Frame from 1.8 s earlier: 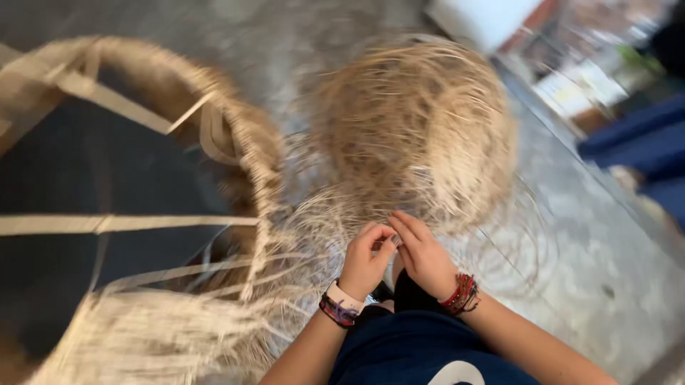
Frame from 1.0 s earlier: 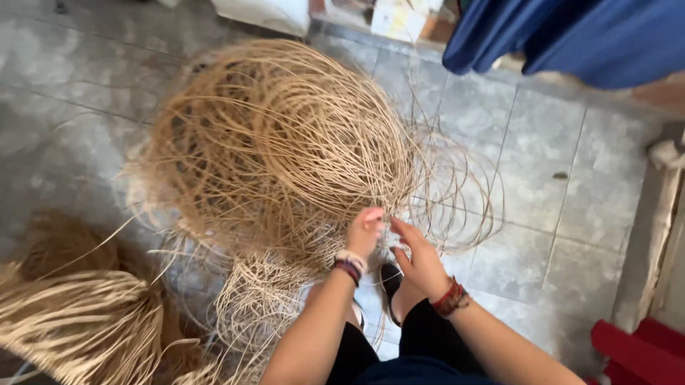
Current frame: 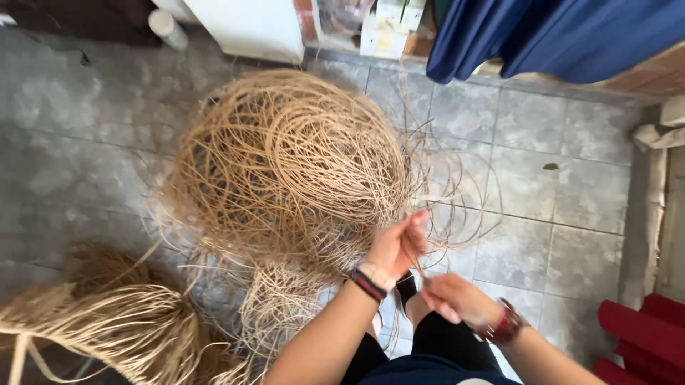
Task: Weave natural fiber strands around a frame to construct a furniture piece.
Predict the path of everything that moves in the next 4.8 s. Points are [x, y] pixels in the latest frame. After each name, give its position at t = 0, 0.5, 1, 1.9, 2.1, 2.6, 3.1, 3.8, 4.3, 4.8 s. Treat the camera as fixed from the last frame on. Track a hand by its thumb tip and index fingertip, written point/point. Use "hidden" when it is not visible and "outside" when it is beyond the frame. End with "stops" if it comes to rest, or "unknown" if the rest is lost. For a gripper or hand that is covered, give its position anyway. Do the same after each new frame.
thin tan fiber strand: [417, 265] [499, 265] [521, 305] [613, 324] [623, 371] [603, 375] [583, 335] [623, 372] [616, 322] outside
left hand: [410, 213]/[427, 212] [491, 370]/[496, 341] [537, 331]/[535, 352] [601, 356]/[607, 331] [599, 346]/[609, 381] [567, 339]/[597, 351] outside outside outside [577, 307]/[613, 346]
right hand: [426, 278]/[430, 309] [512, 275]/[490, 288] [588, 313]/[534, 290] [608, 345]/[598, 370] outside/[601, 384] outside [561, 310]/[547, 319] [577, 359]/outside [610, 343]/[567, 352] outside

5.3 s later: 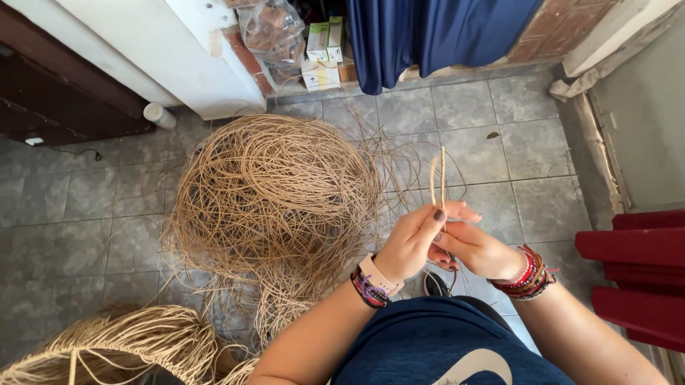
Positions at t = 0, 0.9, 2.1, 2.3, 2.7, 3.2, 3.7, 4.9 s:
thin tan fiber strand: [441, 203] [476, 211] [315, 358] outside outside outside outside outside
left hand: [443, 211]/[467, 206] [448, 229]/[430, 232] outside outside outside outside outside outside
right hand: [432, 236]/[435, 263] [536, 210]/[526, 219] [347, 300]/[349, 293] outside outside outside outside outside

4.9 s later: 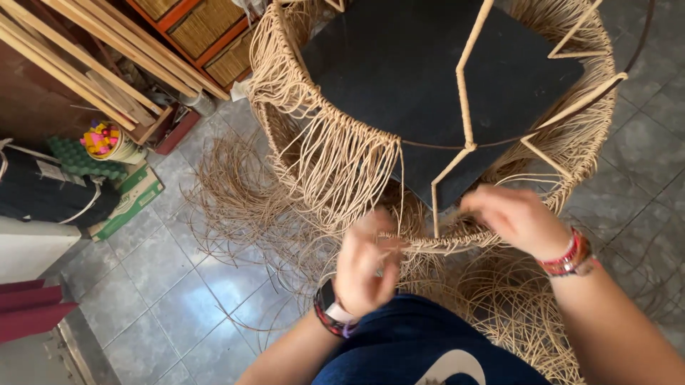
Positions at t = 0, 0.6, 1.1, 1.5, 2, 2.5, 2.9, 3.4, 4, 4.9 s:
thin tan fiber strand: [423, 230] [436, 159] [443, 171] [440, 168] [435, 174] [430, 181] [428, 181] [416, 173] stops
left hand: [388, 253]/[403, 242] [432, 180]/[434, 186] [441, 163]/[447, 161] [437, 186]/[437, 178] [441, 223]/[438, 224] [431, 219]/[443, 222] [435, 277]/[422, 289] [421, 201]/[428, 220] [423, 209]/[427, 225] [426, 253]/[433, 263]
right hand: [483, 209]/[465, 207] [446, 169]/[454, 135] [449, 187]/[452, 186] [447, 180]/[442, 179] [440, 179]/[438, 179] [432, 174]/[434, 174] [428, 174]/[429, 175] [419, 170]/[419, 174] stops

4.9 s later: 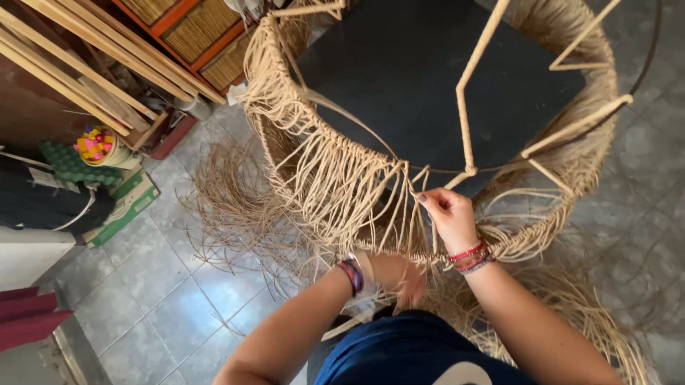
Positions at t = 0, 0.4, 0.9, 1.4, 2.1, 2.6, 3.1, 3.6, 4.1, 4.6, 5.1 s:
thin tan fiber strand: [413, 201] [412, 198] [408, 201] [417, 180] [415, 180] [398, 212] [391, 207] hidden hidden hidden hidden
left hand: [424, 279]/[431, 290] [408, 281]/[408, 296] [401, 288]/[383, 293] [417, 173]/[410, 176] [409, 125]/[404, 133] [396, 228]/[405, 236] [309, 251]/[312, 241] outside outside outside outside
right hand: [420, 195]/[418, 197] [418, 197]/[416, 198] [413, 199]/[411, 202] [425, 190]/[418, 191] [425, 219]/[419, 217] [415, 221]/[415, 220] [419, 191]/[419, 166] outside outside outside outside

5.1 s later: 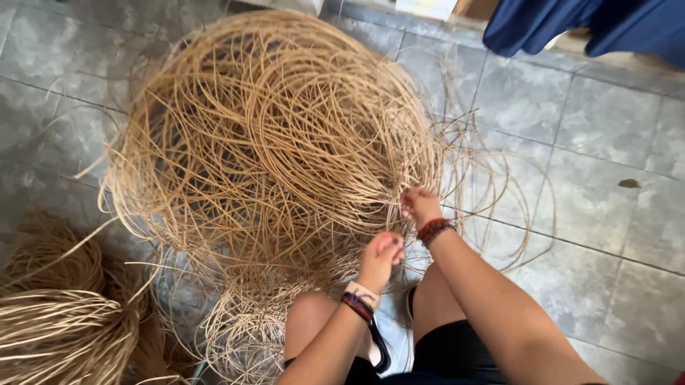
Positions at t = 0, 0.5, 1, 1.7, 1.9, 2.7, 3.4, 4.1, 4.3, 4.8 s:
thin tan fiber strand: [405, 188] [402, 184] outside outside outside outside outside outside outside outside
left hand: [399, 242]/[401, 239] [381, 259]/[384, 255] [551, 343]/[526, 278] outside outside outside unknown
right hand: [406, 192]/[406, 189] [409, 192]/[405, 187] outside outside outside unknown

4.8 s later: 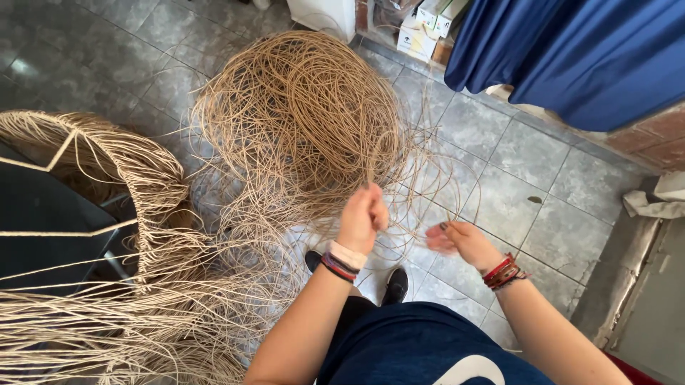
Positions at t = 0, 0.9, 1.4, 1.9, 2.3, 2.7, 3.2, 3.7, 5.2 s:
thin tan fiber strand: [412, 230] [444, 224] [448, 200] [453, 245] [442, 220] [447, 198] [435, 219] [431, 208] [129, 227]
left hand: [372, 187]/[378, 198] [417, 257]/[430, 240] [411, 257]/[423, 244] [423, 269]/[427, 256] [423, 221]/[428, 230] [432, 240]/[438, 228] [429, 198]/[446, 199] [437, 214]/[456, 217] [125, 276]/[105, 272]
right hand: [435, 232]/[421, 235] [448, 215]/[429, 218] [453, 212]/[434, 214] [464, 192]/[443, 186] [449, 202]/[424, 196] [462, 183]/[442, 196] [447, 228]/[437, 248] [430, 236]/[421, 253] [151, 180]/[158, 181]

